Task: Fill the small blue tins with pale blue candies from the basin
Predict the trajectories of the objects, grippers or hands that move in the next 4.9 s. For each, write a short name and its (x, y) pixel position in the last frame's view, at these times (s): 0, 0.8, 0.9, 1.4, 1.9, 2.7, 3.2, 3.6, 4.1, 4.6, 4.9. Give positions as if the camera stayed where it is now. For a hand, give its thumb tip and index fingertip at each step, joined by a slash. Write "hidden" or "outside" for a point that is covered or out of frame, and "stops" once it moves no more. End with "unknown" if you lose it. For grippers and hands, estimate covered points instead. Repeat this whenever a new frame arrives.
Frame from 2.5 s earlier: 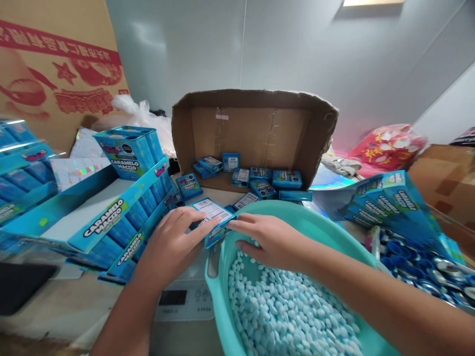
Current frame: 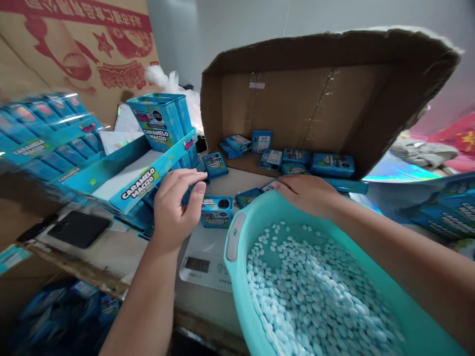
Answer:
small blue candy tin: (217, 212) (219, 202) (212, 204) (122, 93) (139, 114) (139, 126) stops
small blue candy tin: (271, 159) (271, 159) (271, 159) (271, 159) (271, 159) (263, 152) (344, 260) (292, 207) (301, 220) (296, 212) (296, 210)
left hand: (202, 184)/(209, 178) (239, 203)/(225, 201) (231, 199)/(218, 198) (150, 101)/(152, 91) (137, 91)/(146, 78) (160, 133)/(109, 70) (350, 281)/(380, 240) (309, 223)/(295, 206) (308, 233)/(300, 212) (306, 223)/(297, 202) (303, 222)/(294, 202)

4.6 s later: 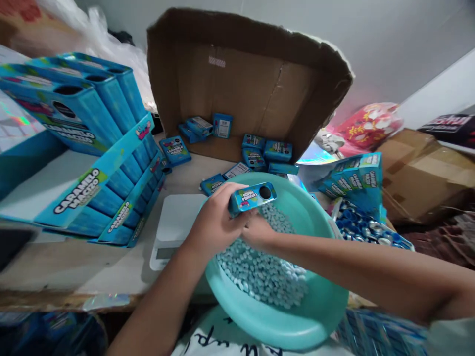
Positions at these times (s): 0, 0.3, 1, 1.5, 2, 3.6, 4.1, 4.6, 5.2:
small blue candy tin: (252, 198) (253, 195) (252, 200) (253, 200) (247, 196) (232, 183) (228, 185) (242, 195) (261, 215)
handful of pale blue candies: hidden hidden hidden hidden hidden hidden (273, 214) (285, 205) (300, 176)
left hand: (259, 206)/(253, 190) (257, 205)/(251, 190) (259, 208)/(253, 195) (258, 208)/(253, 195) (251, 205)/(248, 192) (243, 188)/(224, 173) (240, 188)/(219, 175) (251, 202)/(239, 183) (265, 230)/(257, 207)
right hand: (231, 224)/(228, 209) (225, 289)/(214, 258) (270, 236)/(269, 232) (256, 253)/(259, 249) (239, 236)/(232, 226) unknown

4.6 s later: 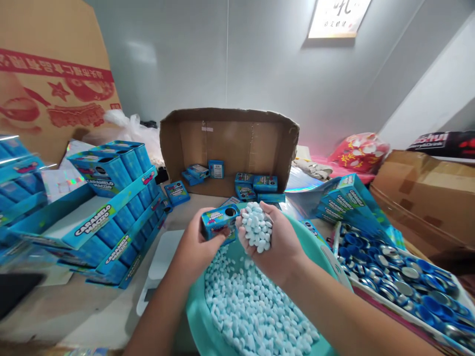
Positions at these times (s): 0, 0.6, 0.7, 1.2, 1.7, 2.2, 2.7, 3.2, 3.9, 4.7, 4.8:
small blue candy tin: (220, 222) (240, 240) stops
handful of pale blue candies: (257, 226) (267, 200) (262, 196) (257, 204) (262, 201) (259, 203) (259, 205) (259, 205) (256, 208) (250, 212) (249, 216)
left hand: (228, 227)/(219, 211) (244, 255)/(238, 233) (244, 256)/(236, 234) (239, 252)/(233, 233) stops
right hand: (257, 205)/(250, 207) (271, 184)/(266, 182) (266, 182)/(262, 180) (258, 188)/(254, 187) (265, 184)/(261, 184) (262, 185)/(258, 186) (261, 184)/(258, 186) (260, 185)/(256, 188) (259, 185)/(257, 192) (257, 182)/(253, 195) (257, 182)/(252, 196)

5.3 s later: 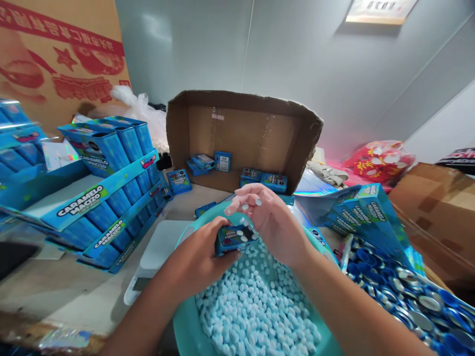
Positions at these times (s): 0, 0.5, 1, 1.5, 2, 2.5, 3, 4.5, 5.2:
small blue candy tin: (236, 238) (227, 227) (224, 229) (212, 216) (214, 214) (218, 222) (230, 242) (229, 234) (220, 226)
small handful of pale blue candies: hidden hidden hidden hidden hidden (248, 237) (258, 212) (254, 224) hidden
left hand: (239, 250)/(237, 233) (234, 239)/(225, 220) (234, 239)/(228, 222) (227, 222)/(211, 205) (228, 222)/(211, 205) (231, 230)/(219, 213) (241, 252)/(235, 233) (239, 242)/(230, 223) (234, 232)/(217, 213)
right hand: (259, 191)/(240, 197) (242, 203)/(235, 205) (230, 216)/(226, 218) (246, 220)/(236, 213) (202, 346)/(215, 301) (236, 245)/(259, 257) (252, 185)/(254, 208) (258, 191)/(249, 217) (247, 200)/(243, 201)

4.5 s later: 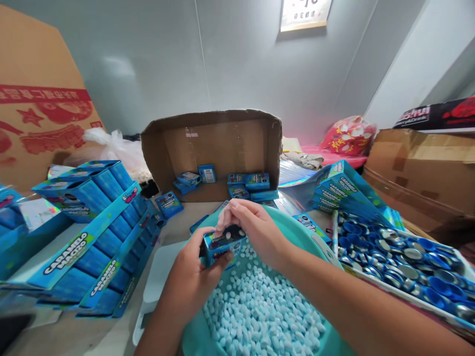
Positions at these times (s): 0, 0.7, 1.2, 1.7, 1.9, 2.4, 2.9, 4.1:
small blue candy tin: (223, 245) (213, 240) (174, 222) (169, 255) stops
left hand: (231, 250)/(221, 234) (224, 242)/(208, 228) (187, 226)/(166, 213) (171, 251)/(168, 232) (150, 236)/(147, 229) (139, 233)/(131, 225) (154, 233)/(153, 222) (141, 227)/(150, 219)
right hand: (229, 201)/(228, 226) (228, 209)/(226, 211) (219, 209)/(216, 219) (224, 353)/(209, 322) (238, 350)/(212, 327) (239, 304)/(231, 305) (215, 259)/(216, 266) (171, 252)/(164, 246)

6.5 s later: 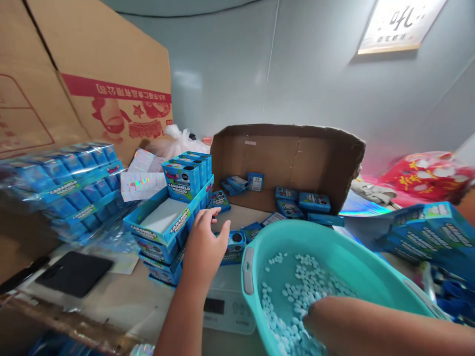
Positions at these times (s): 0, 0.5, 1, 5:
small blue candy tin: (233, 247) (233, 247) (233, 247) (169, 173)
pinch of pale blue candies: hidden (275, 243) (237, 225) hidden
left hand: (226, 221)/(222, 210) (226, 221)/(227, 213) (220, 216)/(220, 211) (189, 169)/(183, 160)

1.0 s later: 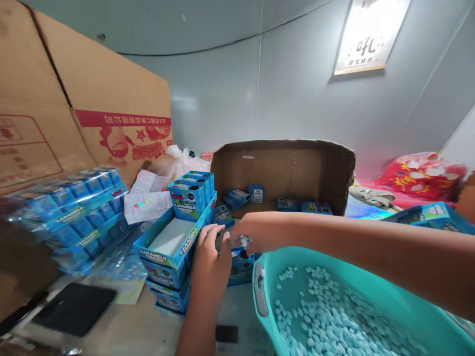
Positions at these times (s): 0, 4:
small blue candy tin: (241, 266) (180, 193)
left hand: (227, 232)/(226, 227) (197, 189)/(191, 181)

